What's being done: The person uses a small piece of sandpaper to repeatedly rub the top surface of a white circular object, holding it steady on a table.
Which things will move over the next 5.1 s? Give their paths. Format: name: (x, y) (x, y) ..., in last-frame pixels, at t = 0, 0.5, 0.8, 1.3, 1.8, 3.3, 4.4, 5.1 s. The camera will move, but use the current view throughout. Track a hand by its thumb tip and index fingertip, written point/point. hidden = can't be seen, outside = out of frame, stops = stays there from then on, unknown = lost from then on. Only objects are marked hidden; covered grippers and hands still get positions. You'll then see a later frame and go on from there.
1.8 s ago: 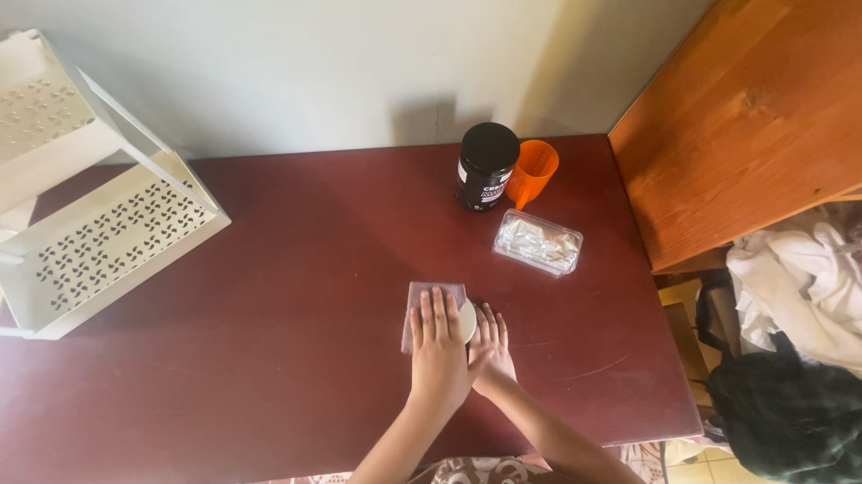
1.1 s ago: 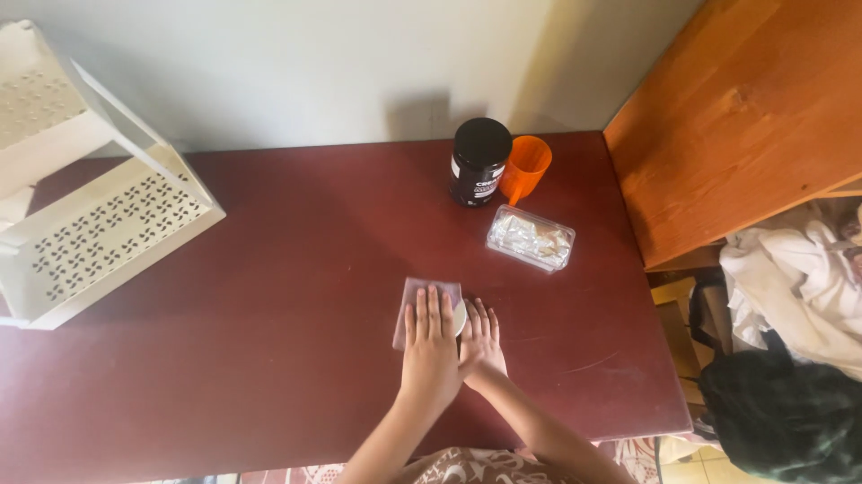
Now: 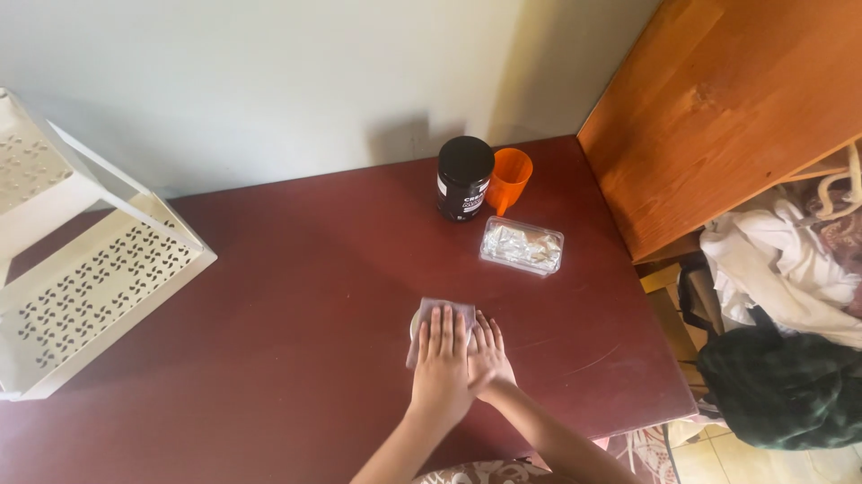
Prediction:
small purple-gray sandpaper square: (442, 333) (433, 348) (427, 317) (426, 319) (446, 332) (451, 335) (428, 319) (452, 333)
left hand: (490, 370)/(455, 313) (479, 390)/(448, 328) (477, 334)/(445, 284) (473, 352)/(443, 293) (488, 376)/(465, 307) (494, 374)/(468, 308) (479, 347)/(438, 289) (501, 376)/(470, 309)

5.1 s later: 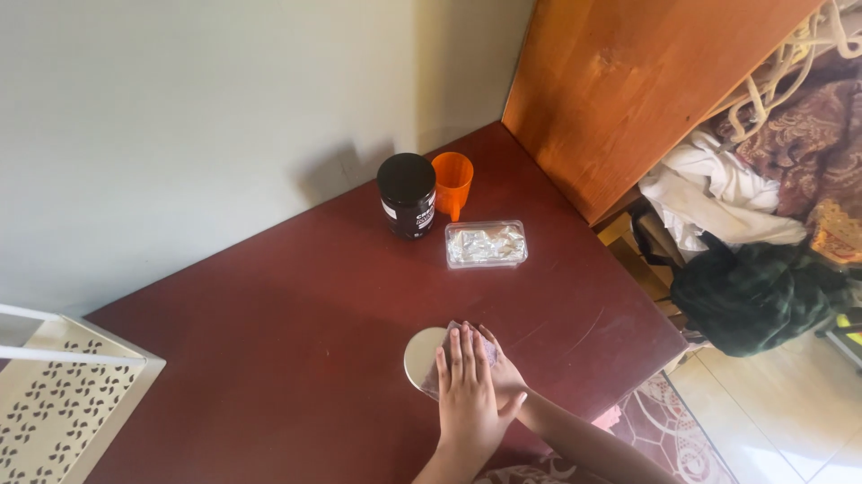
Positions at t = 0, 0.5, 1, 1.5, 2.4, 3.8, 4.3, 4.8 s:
small purple-gray sandpaper square: (459, 362) (446, 362) (415, 353) (433, 353) (459, 359) (432, 353) (451, 360) (461, 369)
left hand: (519, 389)/(471, 332) (501, 387)/(454, 333) (470, 368)/(416, 322) (489, 373)/(440, 326) (512, 393)/(469, 332) (488, 370)/(437, 323) (501, 385)/(460, 333) (507, 396)/(468, 340)

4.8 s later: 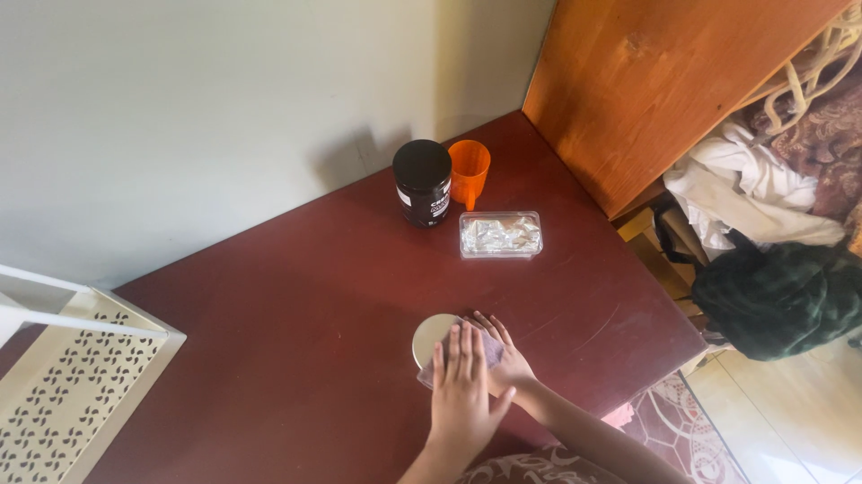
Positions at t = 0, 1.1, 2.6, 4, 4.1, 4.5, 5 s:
small purple-gray sandpaper square: (461, 358) (448, 355) (459, 351) (442, 342) (428, 335) (452, 349) (453, 362)
left hand: (507, 385)/(468, 329) (500, 382)/(457, 327) (516, 391)/(472, 327) (500, 371)/(451, 319) (486, 355)/(433, 307) (505, 381)/(462, 324) (510, 398)/(463, 337)

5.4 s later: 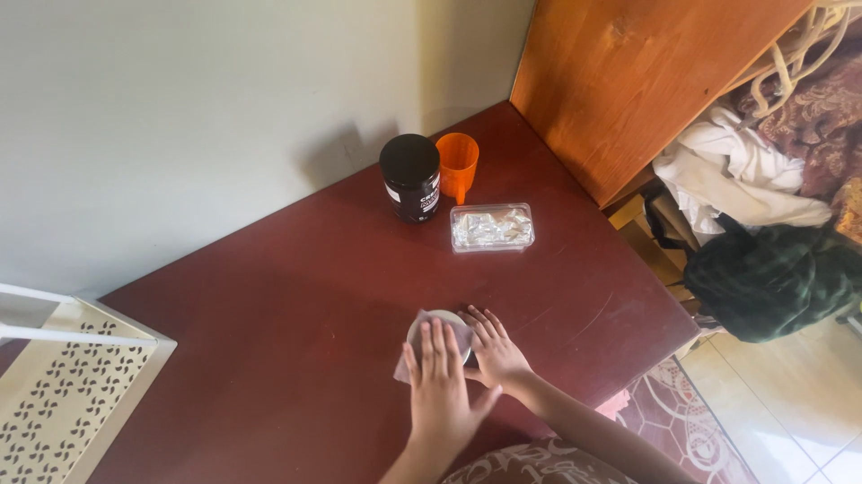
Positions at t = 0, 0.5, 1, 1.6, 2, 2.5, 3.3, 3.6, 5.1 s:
small purple-gray sandpaper square: (430, 350) (424, 348) (428, 343) (432, 327) (440, 327) (455, 355) (451, 340) (419, 325) (428, 326)
left hand: (496, 383)/(443, 326) (491, 377)/(432, 322) (495, 377)/(438, 318) (503, 358)/(443, 301) (508, 358)/(450, 300) (524, 394)/(469, 329) (514, 372)/(466, 316) (482, 344)/(426, 295) (493, 349)/(437, 296)

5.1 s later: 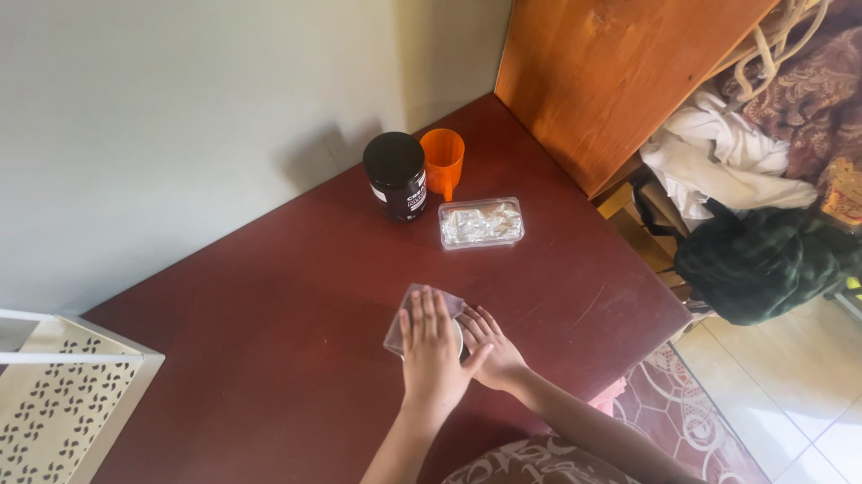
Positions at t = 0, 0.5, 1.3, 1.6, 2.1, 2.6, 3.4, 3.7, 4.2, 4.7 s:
small purple-gray sandpaper square: (424, 324) (451, 344) (438, 352) (417, 321) (429, 356) (410, 332) (424, 337) (441, 343) (424, 334) (431, 323)
left hand: (491, 345)/(433, 294) (515, 391)/(470, 325) (502, 392)/(452, 332) (479, 344)/(426, 298) (487, 389)/(438, 335) (473, 347)/(418, 307) (483, 362)/(432, 316) (497, 383)/(453, 326) (483, 371)/(440, 316) (477, 351)/(447, 304)

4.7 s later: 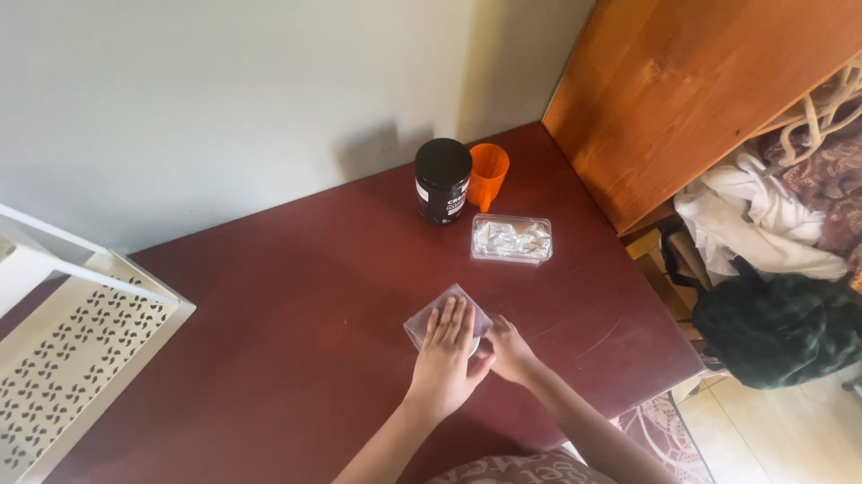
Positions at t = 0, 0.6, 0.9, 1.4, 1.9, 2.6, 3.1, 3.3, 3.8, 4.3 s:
small purple-gray sandpaper square: (447, 323) (444, 331) (459, 357) (432, 352) (441, 332) (437, 345) (430, 340) (431, 342) (419, 341) (419, 346)
left hand: (487, 356)/(466, 306) (470, 350)/(417, 318) (470, 355)/(424, 314) (468, 348)/(438, 313) (465, 352)/(426, 313) (458, 347)/(449, 330) (465, 345)/(436, 306) (465, 349)/(433, 312) (444, 341)/(432, 313) (450, 356)/(418, 318)
right hand: (475, 349)/(472, 322) (412, 347)/(420, 291) (434, 373)/(423, 332) (413, 370)/(398, 335) (420, 331)/(414, 295) (418, 346)/(412, 304) (411, 344)/(402, 298) (415, 358)/(404, 320) (394, 352)/(389, 309) (401, 362)/(391, 322)

